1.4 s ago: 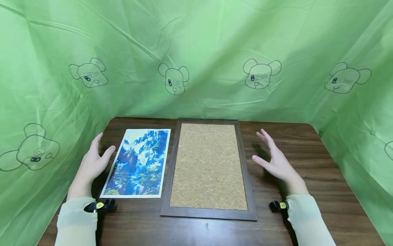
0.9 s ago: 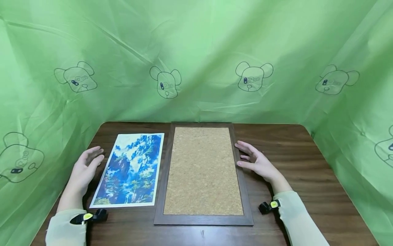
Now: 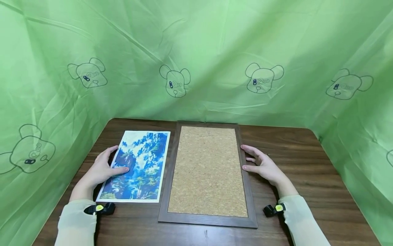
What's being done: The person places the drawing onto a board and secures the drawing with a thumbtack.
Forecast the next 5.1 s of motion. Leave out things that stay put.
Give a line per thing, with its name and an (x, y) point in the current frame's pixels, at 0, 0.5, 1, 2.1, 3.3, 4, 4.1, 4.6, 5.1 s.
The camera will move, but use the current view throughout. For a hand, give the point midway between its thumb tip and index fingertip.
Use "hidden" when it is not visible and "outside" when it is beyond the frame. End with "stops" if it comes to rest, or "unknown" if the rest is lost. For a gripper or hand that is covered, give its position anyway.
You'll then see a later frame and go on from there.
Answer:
blue landscape drawing: (137, 165) (138, 163) (137, 159) (139, 152) (184, 135) (204, 159) (205, 160) (209, 161) (210, 164)
left hand: (119, 157) (121, 157) (120, 153) (121, 145) (177, 123) (187, 149) (188, 150) (190, 156) (190, 159)

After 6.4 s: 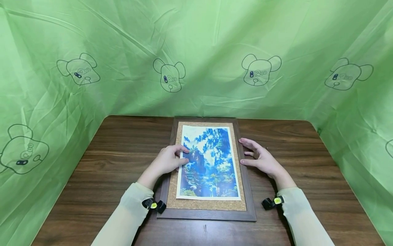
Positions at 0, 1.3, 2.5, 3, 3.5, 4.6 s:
left hand: (188, 157) (184, 156) (169, 148) (171, 151) (171, 151) unknown

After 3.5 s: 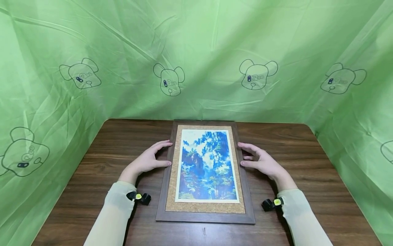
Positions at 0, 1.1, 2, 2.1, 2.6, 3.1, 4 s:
small metal thumbtack: hidden (266, 151) (265, 151) (265, 151) (264, 152) (262, 146) (257, 148)
right hand: (240, 154) (270, 149) (263, 152) (263, 152) (264, 153) (262, 148) (256, 149)

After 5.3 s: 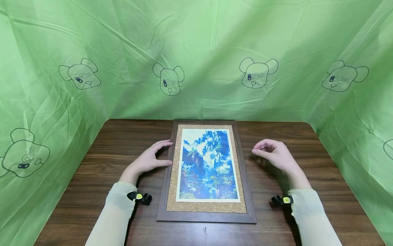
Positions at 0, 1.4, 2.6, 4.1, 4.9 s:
small metal thumbtack: (254, 149) (246, 153) (208, 124) (204, 130) (204, 130)
right hand: (254, 151) (247, 156) (207, 127) (204, 129) (204, 129)

